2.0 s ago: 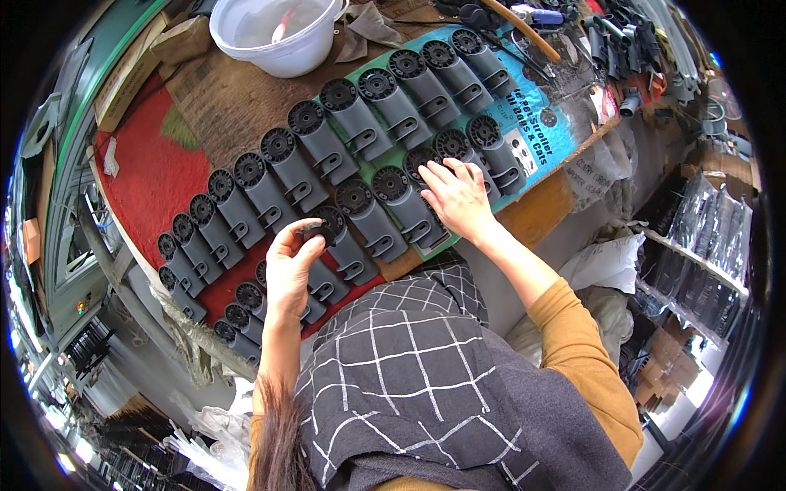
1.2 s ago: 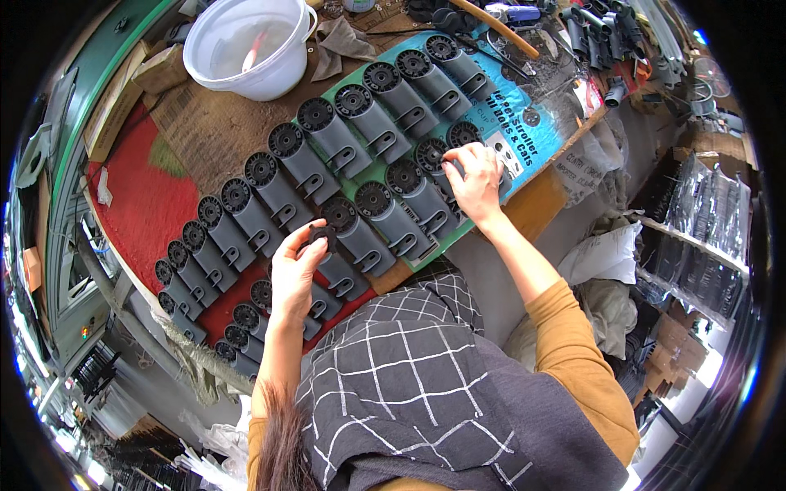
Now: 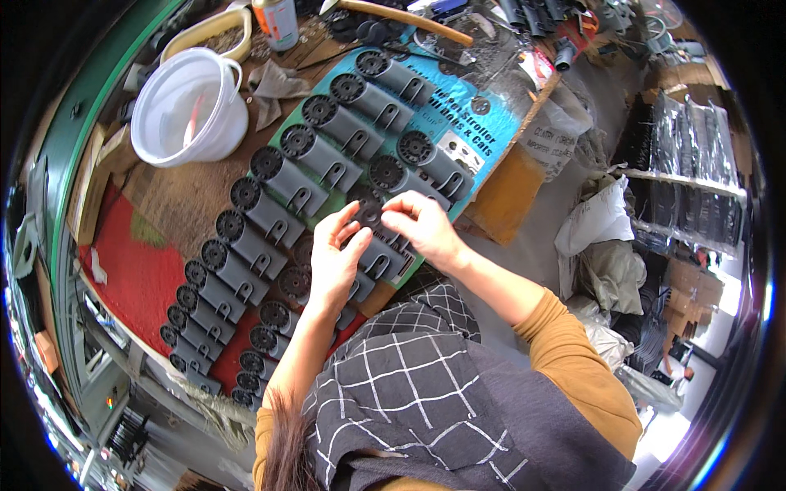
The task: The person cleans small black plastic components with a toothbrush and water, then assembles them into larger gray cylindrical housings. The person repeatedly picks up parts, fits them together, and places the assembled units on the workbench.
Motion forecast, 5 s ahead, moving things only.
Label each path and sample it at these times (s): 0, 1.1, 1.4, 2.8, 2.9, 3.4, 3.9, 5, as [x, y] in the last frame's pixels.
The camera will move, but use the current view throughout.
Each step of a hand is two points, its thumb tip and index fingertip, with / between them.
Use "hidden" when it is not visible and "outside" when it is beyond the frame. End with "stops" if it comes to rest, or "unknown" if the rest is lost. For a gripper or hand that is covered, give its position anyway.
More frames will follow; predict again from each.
gray cloth rag: [280, 82] [280, 82] [271, 80] [514, 276] [508, 277] [512, 213] [496, 238] [474, 194]
left hand: [366, 233]/[350, 206] [315, 239]/[305, 222] [301, 224]/[294, 211] [517, 254]/[511, 249] [499, 253]/[496, 253] [497, 250]/[497, 233] [495, 227]/[492, 219] [411, 163]/[402, 163]
right hand: [388, 213]/[388, 206] [301, 113]/[302, 99] [288, 79]/[292, 75] [515, 291]/[498, 281] [509, 298]/[493, 291] [496, 212]/[489, 202] [509, 244]/[504, 235] [485, 185]/[467, 191]

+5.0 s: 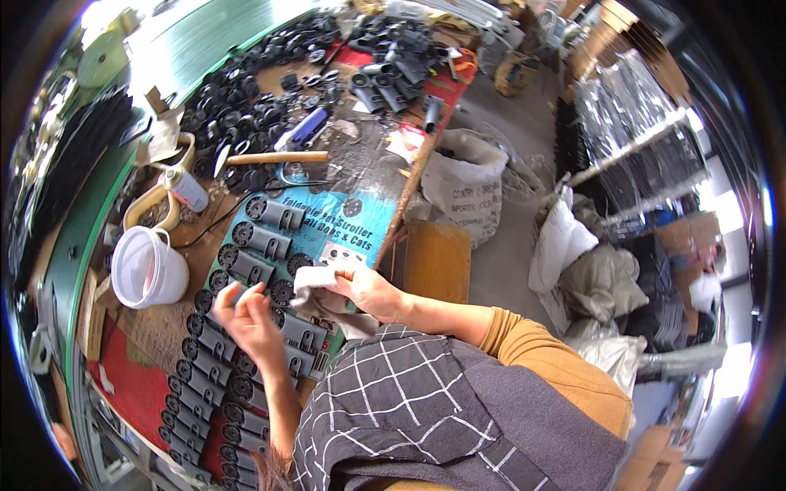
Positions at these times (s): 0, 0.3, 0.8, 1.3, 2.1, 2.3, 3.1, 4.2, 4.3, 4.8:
gray cloth rag: [319, 295] [325, 235] [358, 207] [118, 219] hidden hidden hidden hidden hidden hidden
white woven sack of parts: [464, 182] [464, 182] [464, 182] [464, 182] [464, 182] [459, 173] [502, 188] [486, 172] stops
gray cylindrical housing: [432, 113] [432, 113] [432, 113] [432, 113] [432, 113] [432, 113] [432, 113] [425, 123] [425, 122] [359, 147]
left hand: [257, 288]/[256, 289] [286, 233]/[310, 242] [340, 183]/[341, 190] [127, 208]/[124, 216] [456, 175]/[449, 179] [434, 167]/[416, 181] [480, 162]/[474, 163] [451, 269]/[436, 282] [447, 265]/[433, 277] [312, 141]/[305, 133]
right hand: [320, 286]/[311, 295] [322, 249]/[301, 246] [353, 194]/[333, 191] [421, 213]/[416, 212] [486, 189]/[490, 197] [486, 174]/[493, 189] [546, 215]/[544, 219] [419, 125]/[435, 110] [415, 129]/[435, 109] [364, 160]/[348, 135]

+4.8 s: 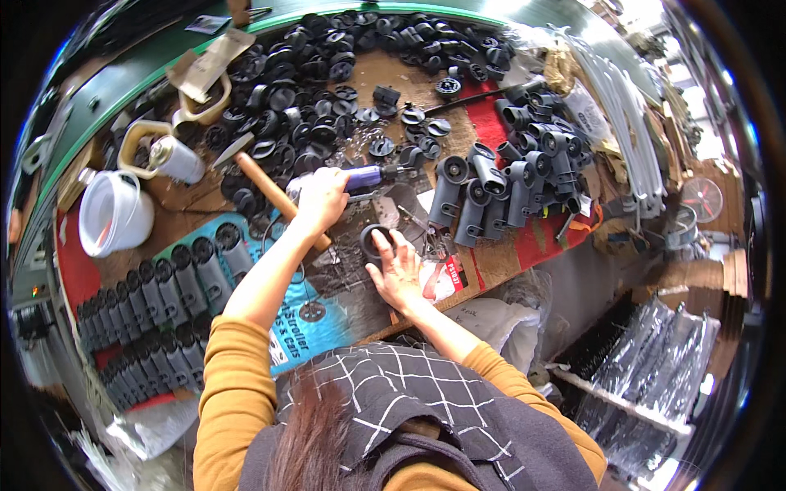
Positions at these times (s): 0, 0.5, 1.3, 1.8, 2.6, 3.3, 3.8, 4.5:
gray cylindrical housing: [382, 250] [383, 265] [383, 265] [383, 265] [383, 265] [371, 280] [373, 288] [373, 288]
blue electric screwdriver: [348, 179] [281, 139] [194, 105] stops
round dark knob cap: hidden hidden hidden hidden hidden hidden [357, 185] [376, 234]
left hand: [343, 198]/[345, 182] [277, 159]/[271, 134] [206, 115]/[180, 114] [292, 223]/[290, 208] [333, 246]/[329, 240] [359, 276]/[349, 255] [339, 262]/[334, 249] [352, 235]/[349, 224]
right hand: [377, 263]/[380, 231] [410, 129]/[417, 117] [307, 128]/[303, 106] [398, 207]/[396, 197] [381, 175]/[382, 171] [350, 183]/[363, 180] [344, 206]/[364, 178] [390, 228]/[388, 226]

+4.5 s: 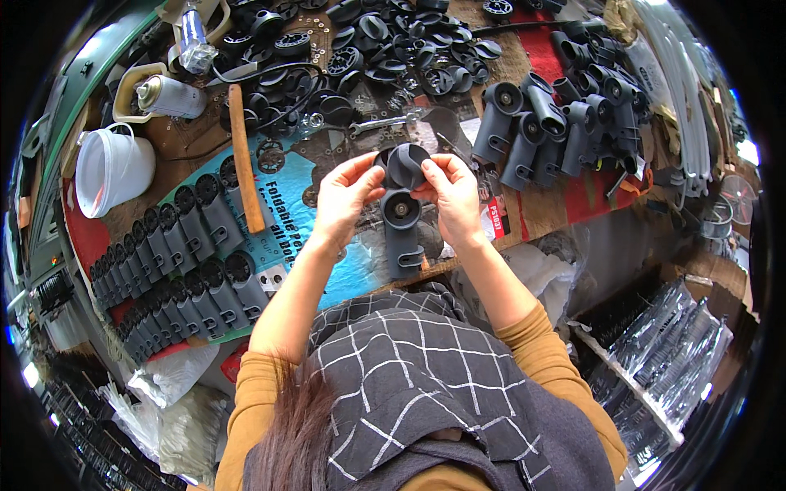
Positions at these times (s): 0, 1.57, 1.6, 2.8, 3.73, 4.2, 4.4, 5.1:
gray cylindrical housing: [402, 231] [402, 231] [402, 231] [397, 242] [386, 271] [394, 291] [380, 260] [413, 251]
round dark knob cap: [409, 166] [397, 231] [398, 227] [394, 213] [408, 265] [414, 285] [391, 244] [413, 223]
round dark knob cap: [384, 164] [299, 265] stops
left hand: [379, 167]/[377, 152] [390, 230]/[380, 227] [391, 226]/[380, 221] [387, 217]/[382, 197] [405, 306]/[389, 233] [403, 310]/[390, 252] [397, 286]/[366, 222] [370, 188]/[406, 205]
right hand: [427, 160]/[425, 157] [403, 228]/[413, 232] [407, 225]/[417, 230] [401, 218]/[409, 206] [399, 267]/[411, 261] [402, 281]/[411, 276] [406, 282]/[416, 249] [400, 293]/[433, 249]

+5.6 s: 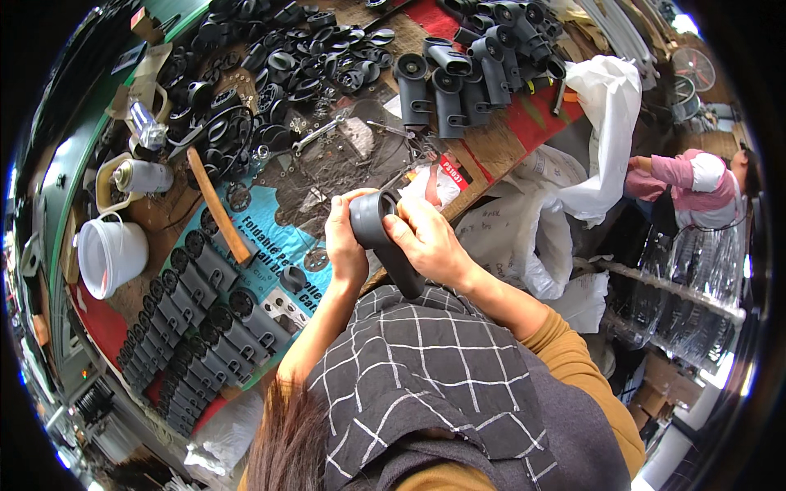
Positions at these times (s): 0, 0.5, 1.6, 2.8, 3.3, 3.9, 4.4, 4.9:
gray cylindrical housing: [384, 239] [386, 243] [402, 217] hidden hidden hidden hidden hidden
round dark knob cap: [388, 214] [391, 217] [380, 190] hidden hidden hidden hidden hidden
gray cylindrical housing: [448, 102] [448, 102] [448, 102] [448, 102] [419, 134] [367, 216] stops
round dark knob cap: hidden hidden hidden hidden hidden [380, 75] [372, 169] [301, 272]
left hand: [332, 197]/[371, 193] [336, 202]/[376, 200] [321, 191]/[346, 186] [325, 241]/[324, 238] [362, 186]/[353, 173] [357, 194]/[339, 180] [367, 179]/[363, 170] [300, 274]/[293, 261]
right hand: [384, 221]/[401, 223] [381, 223]/[402, 226] [407, 251]/[385, 211] [476, 139]/[480, 133] [415, 157]/[433, 114] [377, 73]/[391, 77] [390, 156]/[395, 163] [400, 152]/[406, 154]

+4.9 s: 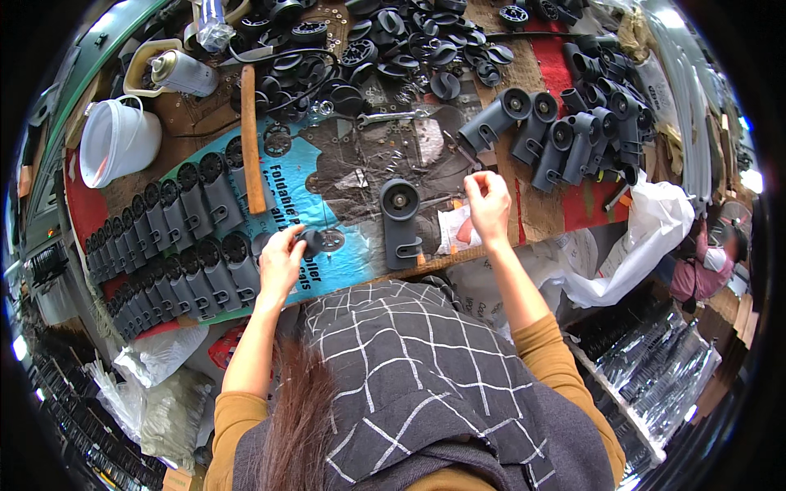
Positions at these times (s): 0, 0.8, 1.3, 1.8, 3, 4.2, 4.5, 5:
round dark knob cap: [308, 243] [289, 245] stops
round dark knob cap: hidden [386, 175] [405, 207] [330, 243] [280, 234] [280, 234] [280, 234] hidden
round dark knob cap: hidden hidden hidden hidden [371, 172] [309, 232] [296, 246] [296, 246]
round dark knob cap: hidden hidden hidden hidden hidden [385, 146] [390, 201] [385, 202]
left hand: [306, 243]/[304, 227] [382, 173]/[384, 167] [389, 210]/[382, 203] [325, 245]/[316, 245] [378, 184]/[378, 168] [368, 151]/[374, 145] [380, 202]/[378, 195] [381, 214]/[372, 186]
right hand: [460, 178]/[464, 182] [472, 194]/[472, 189] [410, 216]/[415, 222] [413, 205]/[424, 186] [411, 176]/[410, 158] [409, 168]/[400, 155] [405, 202]/[413, 202] [397, 205]/[403, 195]

